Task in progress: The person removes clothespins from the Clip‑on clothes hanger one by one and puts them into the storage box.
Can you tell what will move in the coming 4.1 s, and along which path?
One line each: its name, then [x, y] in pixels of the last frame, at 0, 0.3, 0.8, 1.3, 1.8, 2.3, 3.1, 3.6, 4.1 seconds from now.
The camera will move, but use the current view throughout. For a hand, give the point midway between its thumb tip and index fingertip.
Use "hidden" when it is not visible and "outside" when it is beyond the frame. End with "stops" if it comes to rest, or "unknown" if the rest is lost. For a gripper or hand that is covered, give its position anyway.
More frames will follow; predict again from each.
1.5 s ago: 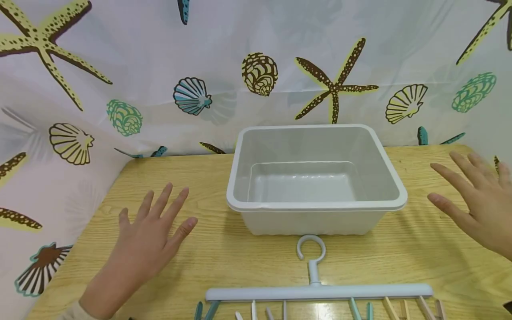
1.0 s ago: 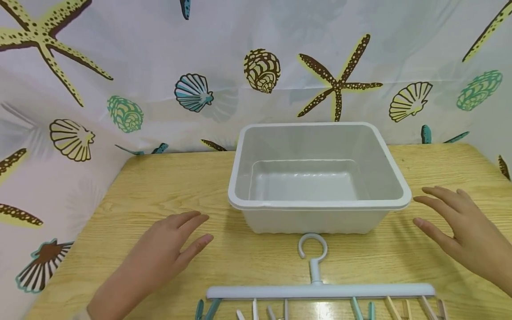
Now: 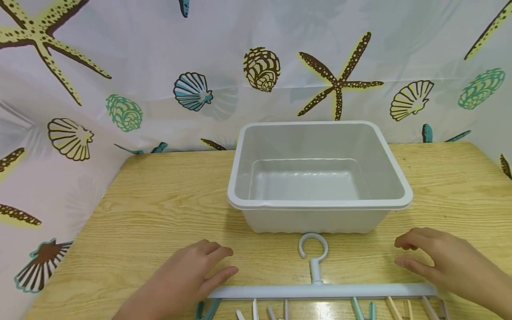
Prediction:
pale blue clip-on clothes hanger: [318, 291] [318, 291] [318, 291] [318, 291] [319, 294] [320, 298] [312, 238] [298, 194] [295, 166]
pale pink clothespin: [436, 311] [436, 311] [436, 311] hidden hidden hidden [434, 265] [428, 228] [417, 192]
pale yellow clothespin: [400, 310] [400, 310] [400, 310] [398, 311] [397, 313] [401, 315] [396, 261] [389, 224] [381, 191]
mint green clothespin: [364, 311] [364, 311] [364, 311] [364, 311] [365, 312] [367, 314] [352, 260] [344, 223] [339, 191]
left hand: [224, 252] [231, 261] [233, 270] [230, 281] [228, 282] [223, 288] [223, 231] [226, 199] [227, 176]
right hand: [368, 245] [364, 258] [362, 268] [363, 280] [368, 284] [374, 286] [378, 226] [366, 192] [386, 153]

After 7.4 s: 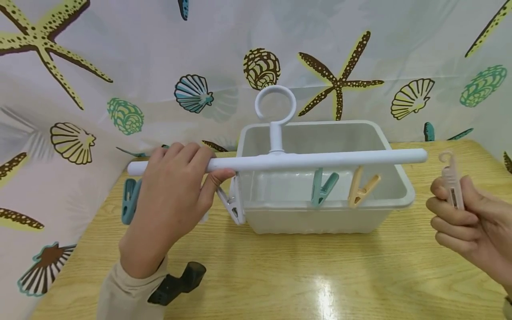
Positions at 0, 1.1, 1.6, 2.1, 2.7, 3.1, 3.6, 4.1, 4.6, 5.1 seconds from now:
pale blue clip-on clothes hanger: [278, 161] [275, 186] [277, 193] [279, 189] [281, 186] [283, 182] [284, 170] [289, 174] [290, 180] [295, 182]
pale pink clothespin: [453, 185] [420, 143] [377, 143] [353, 155] [346, 160] [321, 200] stops
pale yellow clothespin: [361, 189] [357, 227] [357, 237] [365, 230] [375, 226] [376, 220] [379, 202] [378, 210] [392, 209] [403, 205]
mint green clothespin: [322, 189] [313, 222] [314, 230] [321, 225] [328, 223] [331, 217] [335, 201] [339, 205] [337, 211] [340, 207]
left hand: [211, 168] [206, 187] [207, 191] [207, 191] [210, 193] [210, 190] [213, 181] [219, 183] [221, 187] [226, 190]
right hand: [418, 183] [380, 146] [347, 147] [331, 158] [324, 163] [330, 156] [368, 168] [353, 206] [356, 209] [365, 206]

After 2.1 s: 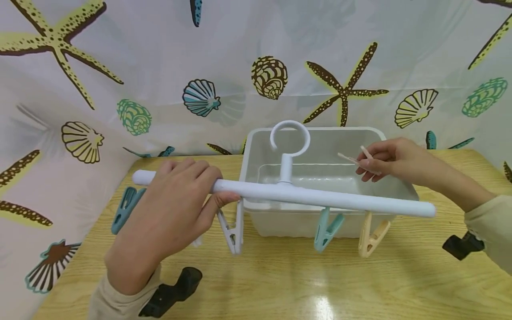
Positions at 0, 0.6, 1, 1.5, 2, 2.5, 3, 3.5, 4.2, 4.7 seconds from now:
pale blue clip-on clothes hanger: [285, 193] [287, 190] [289, 186] [291, 174] [295, 178] [296, 184] [301, 186] [313, 192] [316, 191] [312, 185]
pale pink clothespin: [360, 161] [353, 166] [327, 205] stops
pale yellow clothespin: [371, 236] [381, 232] [382, 226] [385, 208] [383, 217] [398, 216] [408, 213] [423, 215] [432, 216] [428, 218]
mint green clothespin: [326, 230] [333, 228] [337, 222] [341, 206] [345, 210] [343, 216] [346, 212] [355, 216] [359, 218] [355, 210]
left hand: [214, 193] [216, 195] [217, 191] [220, 183] [225, 185] [228, 189] [232, 192] [243, 195] [243, 196] [239, 195]
right hand: [336, 164] [329, 169] [335, 162] [373, 175] [358, 212] [361, 215] [370, 213] [391, 221] stops

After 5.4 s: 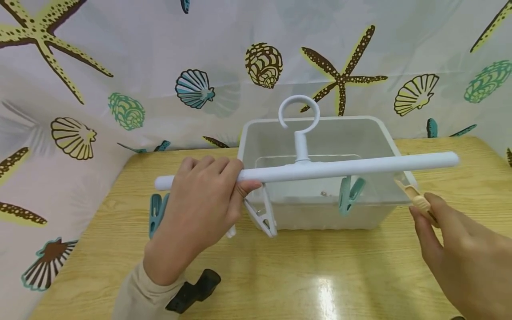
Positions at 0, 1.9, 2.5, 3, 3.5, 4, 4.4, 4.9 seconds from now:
pale blue clip-on clothes hanger: [304, 170] [319, 194] [320, 195] [319, 196] [319, 198] [322, 202] [320, 201] [317, 201]
pale yellow clothespin: [418, 200] [426, 169] [426, 150] [425, 122] [410, 121] [390, 128] [373, 134] [366, 156]
mint green clothespin: [350, 194] [361, 222] [362, 222] [361, 222] [360, 224] [363, 229] [361, 229] [359, 229]
left hand: [232, 181] [249, 197] [250, 198] [249, 199] [250, 202] stops
right hand: [391, 200] [405, 166] [394, 152] [390, 133] [384, 130] [364, 138] [352, 144] [343, 145]

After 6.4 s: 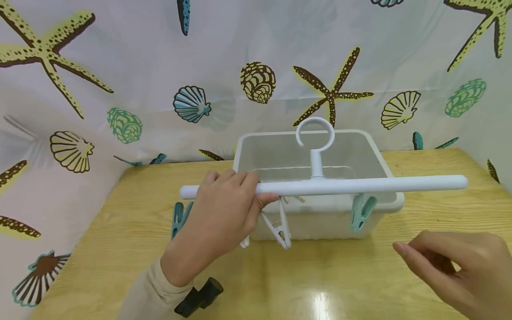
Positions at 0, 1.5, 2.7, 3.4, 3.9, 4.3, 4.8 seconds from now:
pale blue clip-on clothes hanger: [318, 186] [310, 198] [318, 196] [312, 194] [313, 188] [317, 193] [322, 200]
mint green clothespin: [362, 213] [367, 224] [381, 224] [366, 224] [357, 222] [359, 210] [366, 206]
left hand: [248, 196] [244, 204] [250, 207] [245, 205] [251, 200] [253, 201] [256, 207]

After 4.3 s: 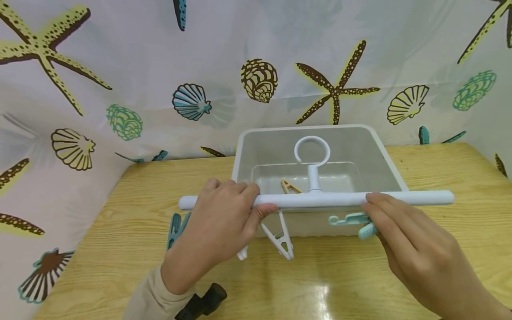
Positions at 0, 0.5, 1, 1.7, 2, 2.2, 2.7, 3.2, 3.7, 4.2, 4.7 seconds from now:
pale blue clip-on clothes hanger: [315, 199] [321, 207] [321, 212] [320, 221] [321, 220] [321, 220] [321, 221] [322, 221] [321, 219] [318, 214] [308, 205]
mint green clothespin: [358, 222] [365, 217] [369, 213] [368, 208] [371, 198] [371, 194] [370, 185] [369, 171] [362, 160] [356, 139] [334, 212]
left hand: [248, 206] [251, 212] [252, 217] [250, 222] [251, 223] [251, 222] [252, 223] [251, 222] [252, 222] [249, 221] [238, 214]
right hand: [346, 209] [355, 204] [358, 203] [353, 202] [355, 196] [355, 194] [354, 185] [352, 176] [347, 164] [339, 145] [331, 152]

